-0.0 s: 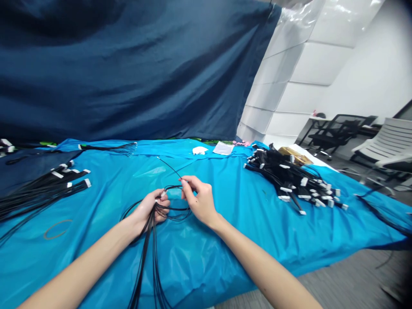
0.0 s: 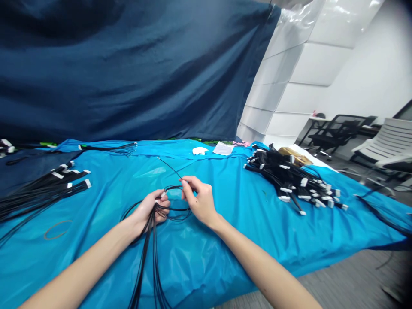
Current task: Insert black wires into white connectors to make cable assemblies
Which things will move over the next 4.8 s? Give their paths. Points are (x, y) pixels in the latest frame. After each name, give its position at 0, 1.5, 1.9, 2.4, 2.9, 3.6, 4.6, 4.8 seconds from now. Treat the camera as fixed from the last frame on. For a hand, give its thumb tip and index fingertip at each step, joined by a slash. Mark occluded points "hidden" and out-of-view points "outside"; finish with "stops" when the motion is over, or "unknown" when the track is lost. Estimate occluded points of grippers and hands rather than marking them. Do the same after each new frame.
right hand: (183, 184)/(178, 183) (176, 192)/(171, 189) (175, 195)/(168, 192) (178, 191)/(171, 188) stops

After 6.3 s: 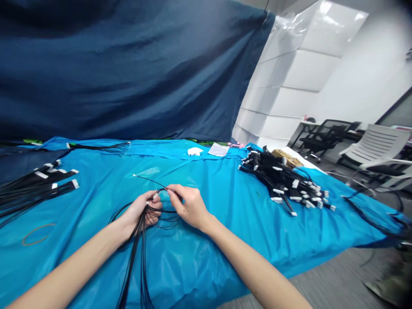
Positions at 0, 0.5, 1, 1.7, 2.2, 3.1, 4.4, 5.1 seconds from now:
black wire bundle with white connectors: (148, 209) (148, 210) (148, 209) (150, 212) (149, 211) (146, 208) (151, 216) (151, 219)
left hand: (159, 193)/(154, 200) (160, 194)/(154, 200) (160, 193)/(154, 201) (162, 195)/(155, 203) (162, 192)/(154, 203) (155, 190)/(150, 198) (153, 186)/(154, 207) (148, 187)/(156, 206)
right hand: (170, 192)/(163, 190) (168, 195)/(162, 192) (167, 195)/(161, 192) (164, 202)/(158, 197) (175, 187)/(170, 184) (208, 163)/(206, 161) (165, 200)/(164, 204) (165, 199)/(166, 205)

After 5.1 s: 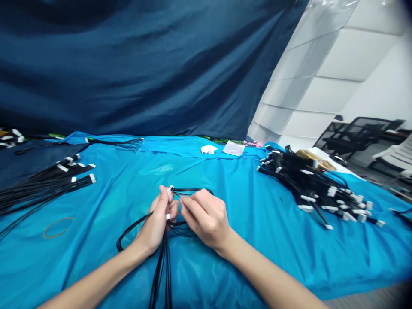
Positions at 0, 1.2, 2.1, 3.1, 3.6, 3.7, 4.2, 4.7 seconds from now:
left hand: (164, 186)/(172, 207) (164, 191)/(173, 208) (163, 187)/(170, 207) (167, 188)/(172, 206) (170, 189)/(173, 208) (170, 190)/(174, 210) (177, 193)/(177, 213) (175, 187)/(175, 214)

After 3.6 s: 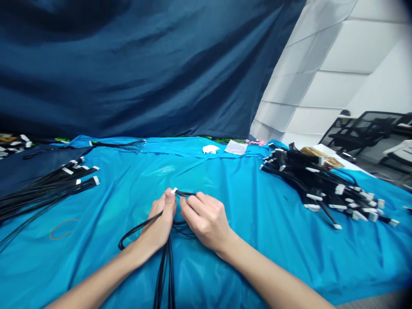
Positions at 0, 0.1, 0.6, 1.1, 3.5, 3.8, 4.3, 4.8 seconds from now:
black wire bundle with white connectors: (173, 223) (173, 222) (175, 226) (172, 223) (168, 218) stops
left hand: (171, 189)/(175, 208) (171, 190)/(175, 210) (178, 193)/(179, 213) (176, 186)/(177, 213) (177, 185)/(175, 207) (175, 189)/(176, 205) (161, 182)/(169, 203) (153, 194)/(167, 204)
right hand: (182, 204)/(185, 210) (182, 203)/(185, 208) (182, 203)/(185, 205) (185, 199)/(183, 199) (179, 200)/(176, 200) (191, 185)/(190, 187) (219, 167)/(214, 160) (185, 203)/(185, 209)

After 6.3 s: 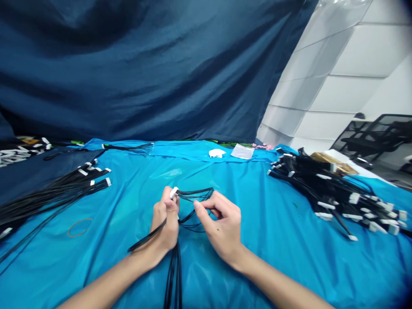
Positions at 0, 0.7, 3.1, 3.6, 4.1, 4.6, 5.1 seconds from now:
right hand: (199, 202)/(200, 215) (199, 203)/(200, 218) (181, 227)/(180, 227) (181, 218)/(177, 219) (219, 176)/(214, 174) (199, 204)/(195, 205) (197, 211)/(194, 212)

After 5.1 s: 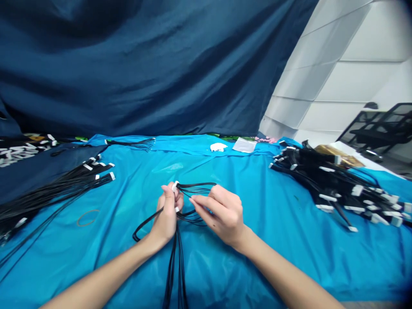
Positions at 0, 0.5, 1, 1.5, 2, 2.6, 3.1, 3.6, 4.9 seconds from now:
left hand: (166, 186)/(178, 202) (168, 187)/(179, 205) (167, 185)/(180, 205) (167, 185)/(177, 203) (167, 187)/(178, 203) (165, 185)/(176, 203) (165, 185)/(176, 204) (166, 187)/(177, 205) (176, 189)/(185, 207)

